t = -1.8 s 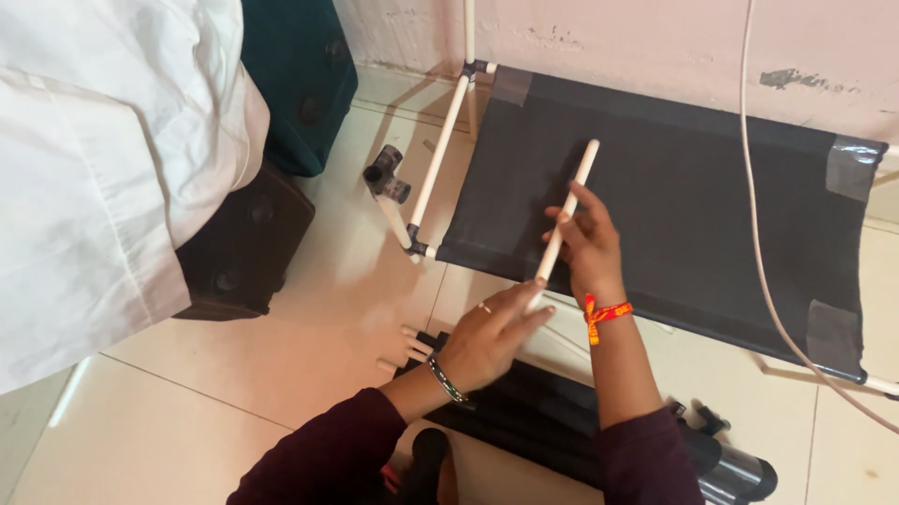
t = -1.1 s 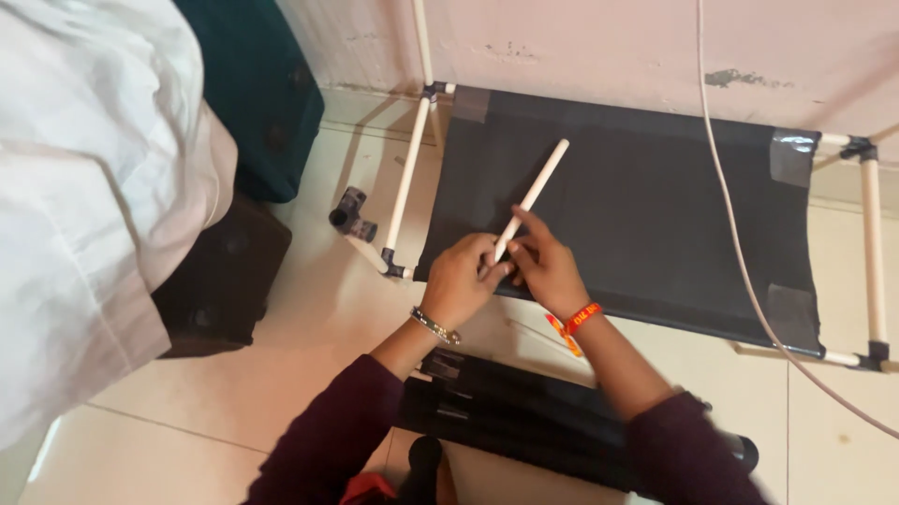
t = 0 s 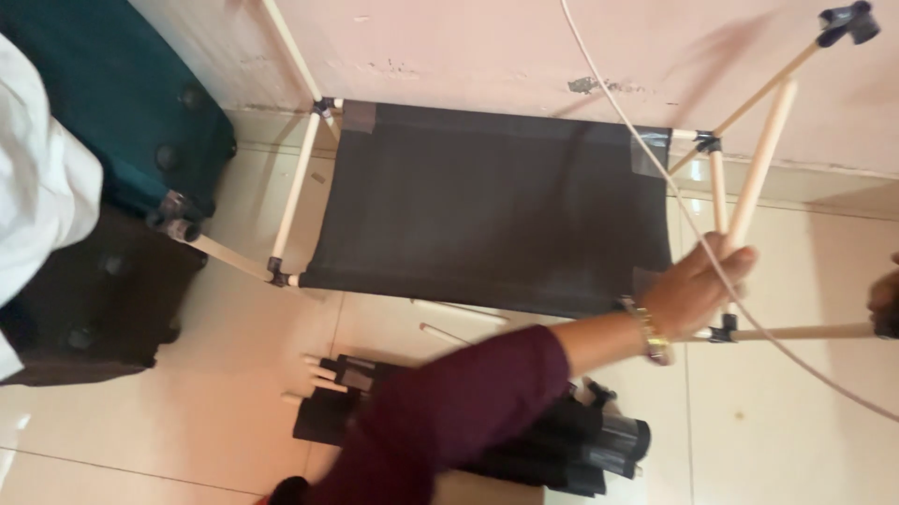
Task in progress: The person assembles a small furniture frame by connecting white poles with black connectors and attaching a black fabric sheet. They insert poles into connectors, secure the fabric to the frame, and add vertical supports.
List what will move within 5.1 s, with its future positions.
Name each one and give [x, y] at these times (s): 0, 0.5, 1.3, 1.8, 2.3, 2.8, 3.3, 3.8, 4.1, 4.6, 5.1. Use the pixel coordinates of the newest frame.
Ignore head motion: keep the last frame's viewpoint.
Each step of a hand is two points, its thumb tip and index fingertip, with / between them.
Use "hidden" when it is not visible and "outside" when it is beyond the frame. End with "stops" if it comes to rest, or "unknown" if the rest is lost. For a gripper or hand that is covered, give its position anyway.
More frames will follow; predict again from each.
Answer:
short white pole: [749, 196] [853, 169] [884, 192] [896, 178] [883, 174] [898, 181] [867, 174] [882, 178] [882, 179] [874, 186] [872, 191]
left hand: [756, 256]/[736, 274] outside/[891, 249] outside outside outside outside [815, 124]/[805, 118] [843, 39]/outside outside/[864, 15] outside/[875, 13] outside/[878, 21]
right hand: [865, 290]/[873, 266] outside outside outside outside outside outside outside/[873, 225] outside/[878, 220] [898, 253]/[868, 242] [892, 261]/[878, 232]

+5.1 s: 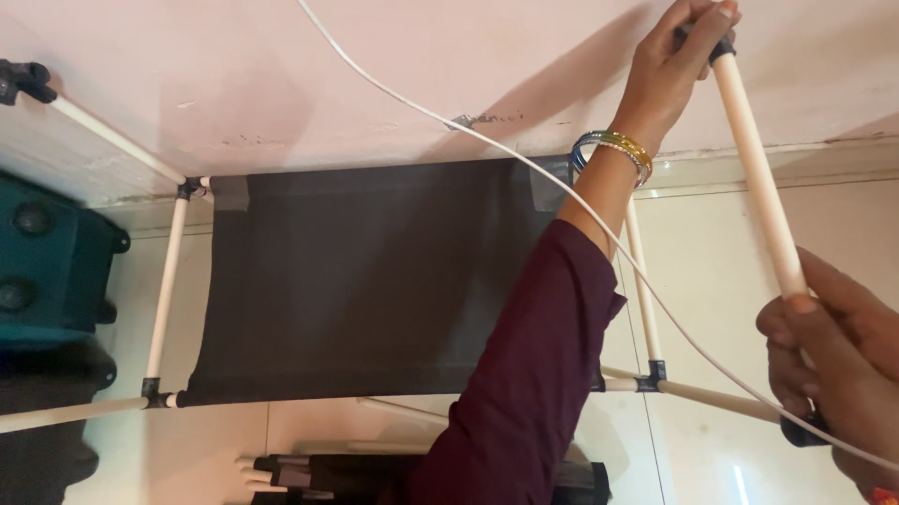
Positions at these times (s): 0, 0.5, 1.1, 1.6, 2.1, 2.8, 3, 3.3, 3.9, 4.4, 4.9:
short white pole: [766, 210] [764, 207] [767, 208] [779, 191] [779, 191] [777, 208] stops
short white pole: hidden hidden hidden hidden hidden [401, 373] [401, 373] [401, 373] [433, 404] [510, 450] outside
black plastic connector: [557, 443] [557, 443] [557, 443] [557, 443] [557, 443] [557, 443] [557, 443] [557, 443] [549, 435] [553, 446] [421, 486]
left hand: [725, 14]/[734, 32] [713, 20]/[725, 25] [714, 19]/[717, 42] [652, 164]/[648, 112] [612, 377]/[635, 352] [567, 428]/[572, 428] [531, 395]/[544, 384] [504, 367]/[516, 347] [525, 404]/[543, 399] [522, 478]/[516, 449] outside/[335, 492]
right hand: [788, 302]/[775, 263] [793, 283]/[794, 248] [773, 307]/[788, 263] [784, 288]/[803, 253] [807, 300]/[803, 267] [781, 340]/[764, 318] [656, 411]/[646, 402] [589, 473]/[585, 448] [581, 454]/[543, 430] [551, 451]/[536, 435] [427, 472]/[418, 472]

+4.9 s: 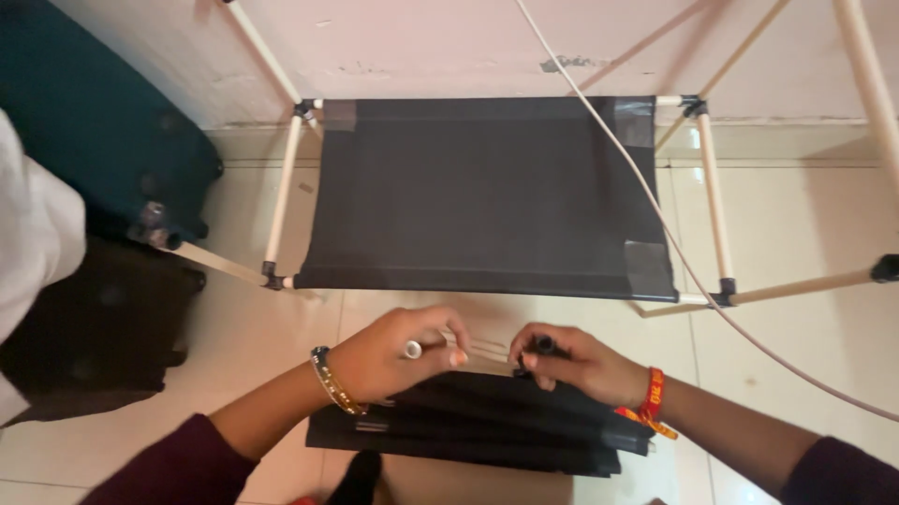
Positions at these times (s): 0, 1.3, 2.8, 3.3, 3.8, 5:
short white pole: [413, 351] [342, 318] [271, 256] [190, 110] [188, 97] [119, 104]
black plastic connector: [535, 353] [376, 315] hidden [209, 189] [208, 185] [242, 172]
left hand: [463, 357]/[461, 352] [352, 297]/[377, 292] [285, 294]/[257, 256] [150, 239]/[98, 203] [170, 238]/[145, 209] [109, 235]/[116, 204]
right hand: [525, 358]/[514, 361] [386, 288]/[360, 318] [334, 321]/[332, 340] [180, 143]/[178, 166] [173, 141]/[177, 162] [202, 119]/[210, 144]

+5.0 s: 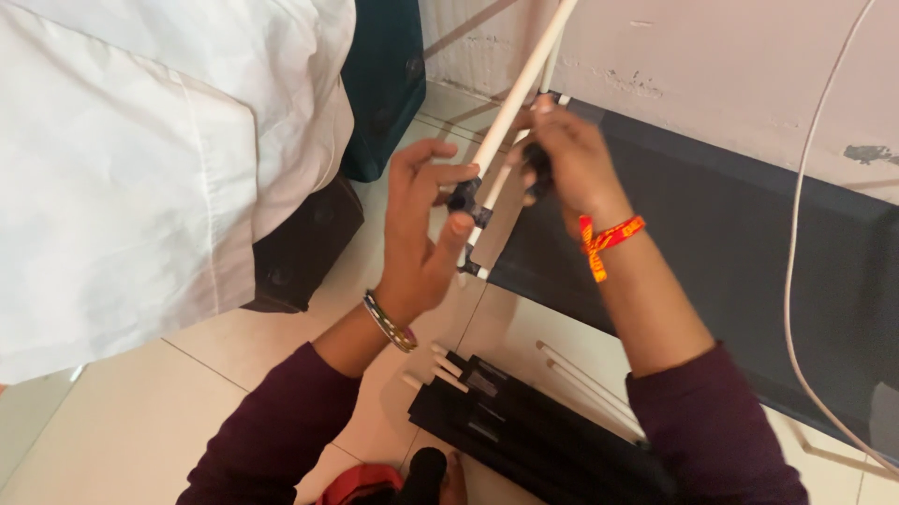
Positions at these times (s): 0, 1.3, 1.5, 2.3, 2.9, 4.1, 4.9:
short white pole: [527, 80] [526, 84] [526, 89] [527, 92] [537, 48] [521, 151] [521, 151]
left hand: [472, 214]/[467, 175] [553, 68]/[559, 17] [555, 66]/[561, 18] [556, 62]/[565, 15] [559, 220]/[543, 167] [538, 192]/[539, 191] [486, 226]/[494, 249]
right hand: [538, 107]/[519, 130] outside outside outside outside [623, 291]/[623, 275] [579, 405]/[571, 392]

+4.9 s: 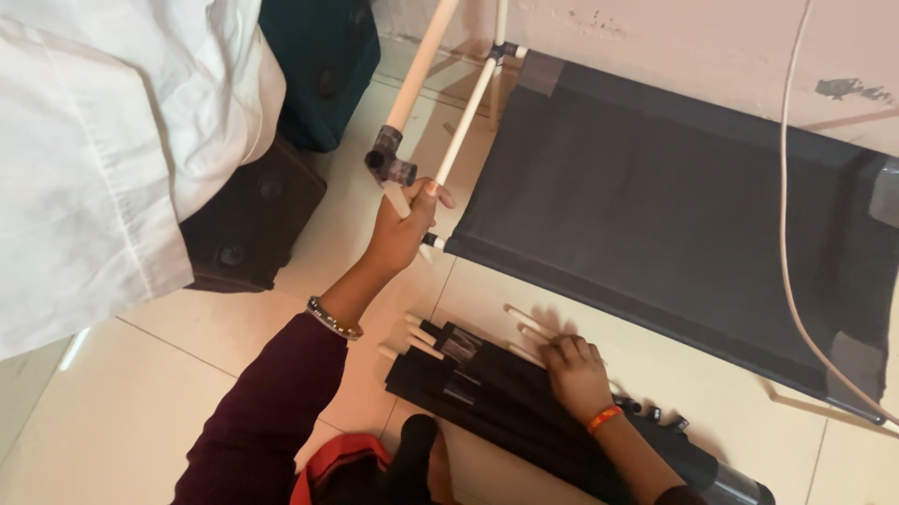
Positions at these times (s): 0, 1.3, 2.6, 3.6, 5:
black fabric sheet with poles: [583, 414] [582, 410] [609, 417] [615, 421] [700, 230]
left hand: [433, 185]/[446, 208] [436, 188]/[444, 216] [440, 214]/[429, 196] [473, 391]/[492, 370] [575, 259]/[578, 256]
right hand: [551, 361]/[543, 348] [516, 364]/[520, 351] [514, 349]/[525, 333] [525, 342]/[532, 327] [616, 141]/[627, 109]

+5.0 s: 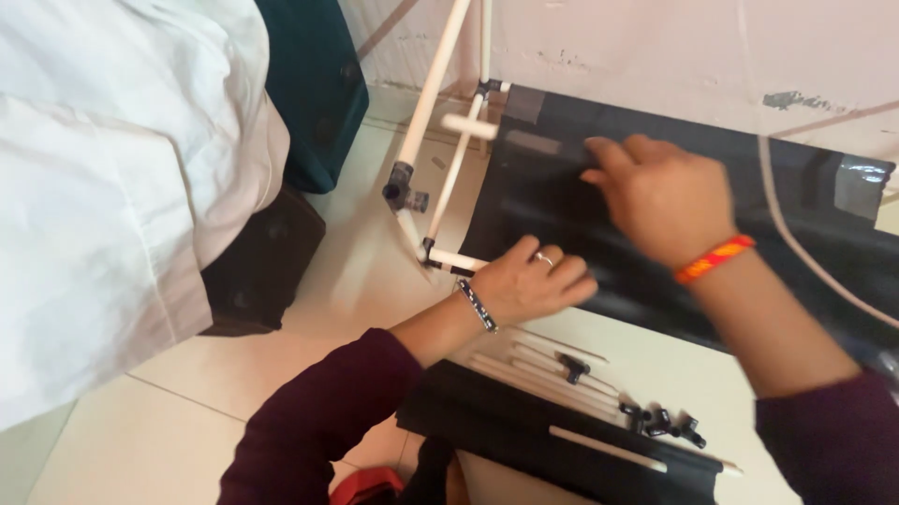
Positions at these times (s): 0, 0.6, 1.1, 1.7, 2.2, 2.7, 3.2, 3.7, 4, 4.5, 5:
black fabric sheet with poles: [674, 252] [690, 258] [691, 259] [680, 267] [683, 273] [679, 271] [660, 268] [672, 273] [676, 272] [671, 266] [684, 269]
left hand: [567, 285]/[570, 282] [555, 288]/[547, 275] [551, 289]/[552, 273] [820, 401]/[831, 376] [825, 384]/[850, 373] [814, 403]/[829, 390] [467, 287]/[503, 255] [488, 324]/[493, 274] [504, 303]/[489, 274] [510, 278]/[497, 248] [750, 395]/[773, 338]
right hand: [591, 175]/[596, 148] [635, 213]/[603, 173] outside outside outside [888, 431]/[890, 398] [868, 408]/[866, 383] [842, 395]/[841, 371] [831, 394]/[831, 367] outside outside

